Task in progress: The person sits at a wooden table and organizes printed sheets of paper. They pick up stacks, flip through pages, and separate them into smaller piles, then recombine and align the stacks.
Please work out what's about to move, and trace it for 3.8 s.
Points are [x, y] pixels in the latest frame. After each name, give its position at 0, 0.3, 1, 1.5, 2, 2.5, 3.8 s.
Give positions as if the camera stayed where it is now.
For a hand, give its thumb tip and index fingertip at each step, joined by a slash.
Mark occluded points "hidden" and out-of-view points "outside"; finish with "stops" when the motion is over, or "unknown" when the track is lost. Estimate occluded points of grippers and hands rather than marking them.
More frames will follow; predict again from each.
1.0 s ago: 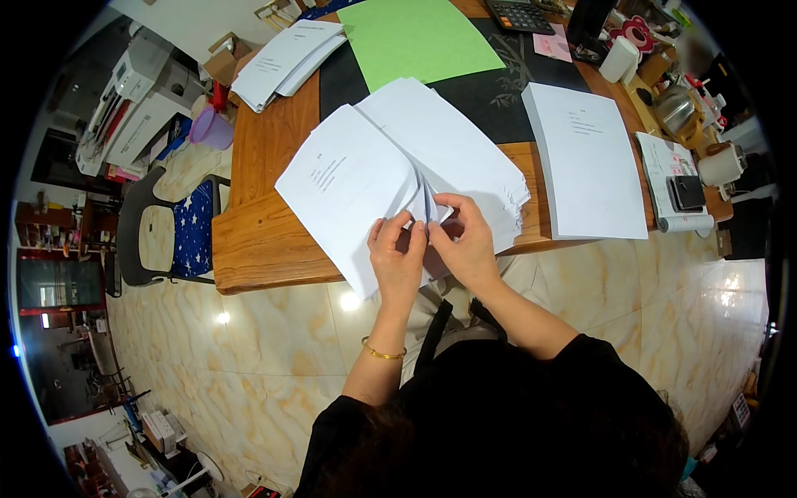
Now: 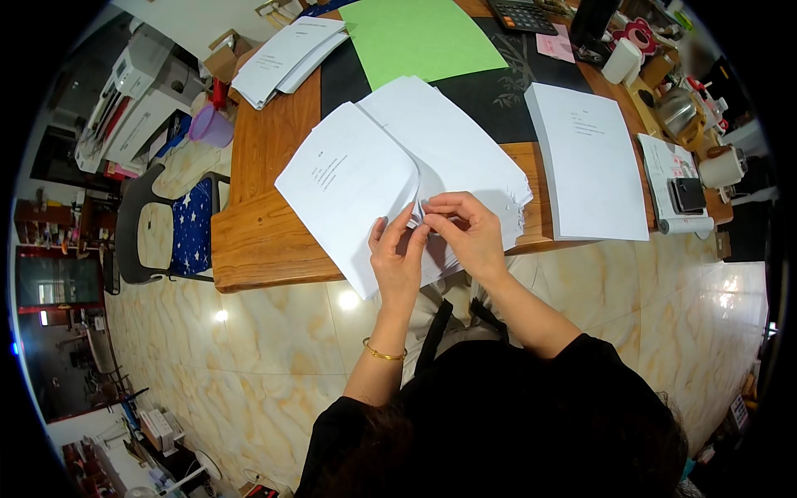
set of white printed sheets: [346, 190] [347, 191] [346, 192] [354, 191] [348, 192] [280, 198] [288, 194]
left hand: [425, 227]/[412, 206] [424, 227]/[412, 206] [422, 225]/[414, 206] [435, 236]/[427, 217] [433, 235]/[417, 213] [280, 258]/[264, 248] [232, 273]/[210, 267]
right hand: [429, 218]/[432, 202] [431, 217]/[431, 204] [429, 220]/[432, 203] [433, 223]/[443, 205] [428, 207]/[438, 216] [377, 218]/[384, 210] [699, 183]/[704, 180]

